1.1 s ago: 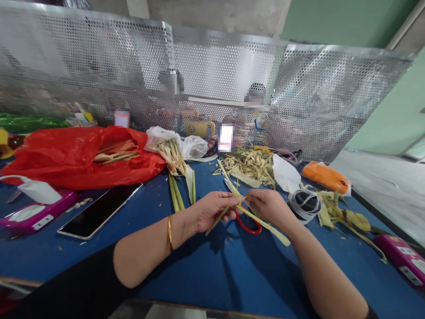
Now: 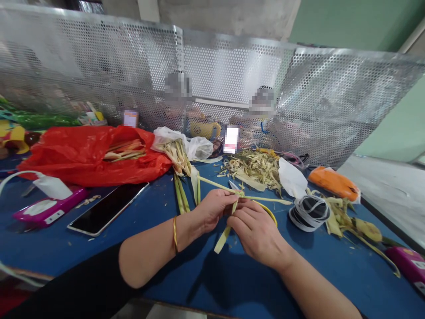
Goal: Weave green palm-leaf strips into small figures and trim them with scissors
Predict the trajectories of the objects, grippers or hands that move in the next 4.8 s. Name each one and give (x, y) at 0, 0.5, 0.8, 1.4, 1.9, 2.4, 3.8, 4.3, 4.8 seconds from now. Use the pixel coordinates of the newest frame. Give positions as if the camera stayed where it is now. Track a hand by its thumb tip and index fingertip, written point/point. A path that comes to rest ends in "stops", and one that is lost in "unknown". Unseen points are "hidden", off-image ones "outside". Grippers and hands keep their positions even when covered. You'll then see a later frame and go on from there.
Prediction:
woven green palm-leaf strips: (238, 197) (239, 194) (239, 199) (250, 219) (251, 222) (239, 203) (234, 194) stops
left hand: (249, 199)/(247, 201) (242, 192)/(243, 192) (243, 196)/(242, 198) (261, 233)/(259, 239) (258, 235)/(260, 238) (243, 204)/(246, 200) (240, 191)/(245, 196) (245, 198)/(244, 197) (242, 190)/(236, 198)
right hand: (235, 223)/(230, 230) (250, 196)/(250, 199) (245, 207)/(249, 219) (243, 203)/(247, 209) (246, 194)/(249, 201) (249, 200)/(251, 211) (239, 213)/(230, 207) (231, 220)/(228, 225) (249, 199)/(253, 210)

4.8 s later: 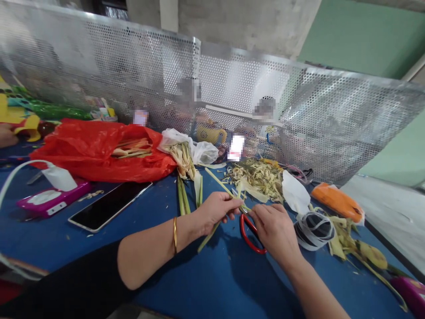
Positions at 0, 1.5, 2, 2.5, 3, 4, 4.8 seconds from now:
woven green palm-leaf strips: (240, 205) (248, 224) (249, 227) (248, 224) (240, 208) (245, 215) (240, 212)
left hand: (247, 201)/(239, 207) (257, 223)/(251, 235) (257, 230)/(247, 242) (255, 223)/(248, 238) (249, 208)/(245, 213) (247, 218)/(242, 229) (246, 208)/(247, 222)
right hand: (252, 210)/(256, 222) (252, 206)/(255, 221) (256, 206)/(258, 218) (257, 205)/(254, 207) (231, 232)/(229, 234) (254, 210)/(251, 206) (251, 224)/(247, 224)

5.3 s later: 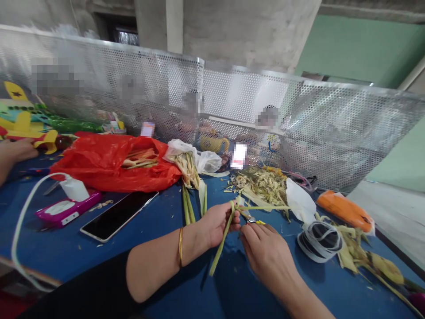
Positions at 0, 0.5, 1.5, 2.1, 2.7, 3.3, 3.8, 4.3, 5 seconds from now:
woven green palm-leaf strips: (235, 208) (242, 217) (250, 223) (248, 214) (252, 222) (253, 222) (248, 218) (249, 221) (250, 223)
right hand: (244, 234)/(241, 239) (244, 235)/(236, 236) (255, 218)/(259, 227) (255, 219)/(257, 222) (257, 222)/(252, 224) (253, 217)/(258, 231) (264, 224)/(256, 226) (267, 212)/(263, 219) (269, 213)/(266, 213)

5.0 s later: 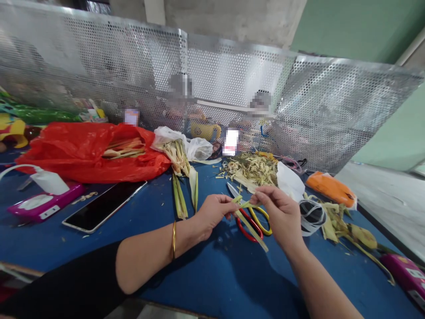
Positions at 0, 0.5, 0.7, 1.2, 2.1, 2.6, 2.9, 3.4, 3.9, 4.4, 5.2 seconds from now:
woven green palm-leaf strips: (240, 205) (238, 201) (238, 201) (239, 200) (240, 207) (246, 223) (247, 229) (245, 222) (242, 205) (233, 197) (232, 201)
left hand: (243, 206)/(238, 210) (242, 203)/(238, 206) (241, 205)/(238, 207) (243, 206)/(240, 208) (244, 211)/(244, 217) (249, 230)/(248, 233) (249, 237)/(249, 243) (256, 232)/(239, 236) (248, 211)/(241, 220) (245, 199)/(239, 206) (240, 199)/(237, 202)
right hand: (258, 194)/(255, 194) (247, 202)/(245, 207) (248, 201)/(245, 206) (245, 201)/(242, 205) (246, 207)/(243, 199) (245, 203)/(250, 211) (263, 188)/(265, 196) (262, 187)/(261, 190) (245, 195)/(246, 205) (238, 218)/(230, 215) (225, 232)/(223, 238)

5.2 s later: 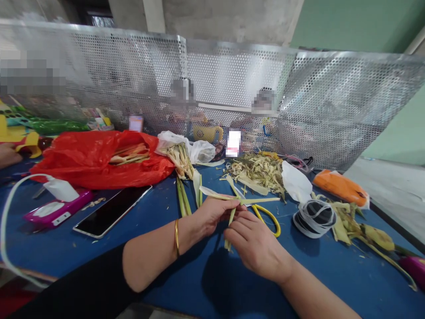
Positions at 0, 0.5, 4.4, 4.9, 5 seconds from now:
woven green palm-leaf strips: (236, 203) (235, 200) (249, 221) (239, 202) (237, 198)
left hand: (244, 201)/(242, 204) (243, 198)/(239, 200) (252, 220)/(242, 227) unknown
right hand: (231, 235)/(228, 242) (247, 208)/(250, 219) unknown

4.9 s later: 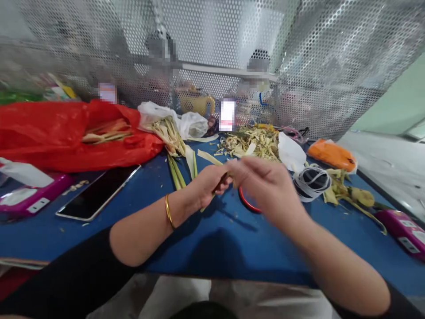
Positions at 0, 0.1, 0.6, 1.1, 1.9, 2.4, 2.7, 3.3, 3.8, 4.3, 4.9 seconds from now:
woven green palm-leaf strips: (238, 174) (236, 171) (242, 180) (247, 200) (245, 181) (245, 184) (237, 174) (240, 175) (234, 168) (234, 170) (233, 173)
right hand: (224, 178)/(227, 197) (251, 153)/(255, 171) (246, 164)/(246, 174) (240, 180)/(247, 190) (261, 158)/(259, 168) (248, 165)/(253, 179) (243, 179)/(242, 176) (259, 156)/(255, 169) (232, 184)/(237, 197) (228, 186)/(232, 203) (240, 179)/(243, 189)

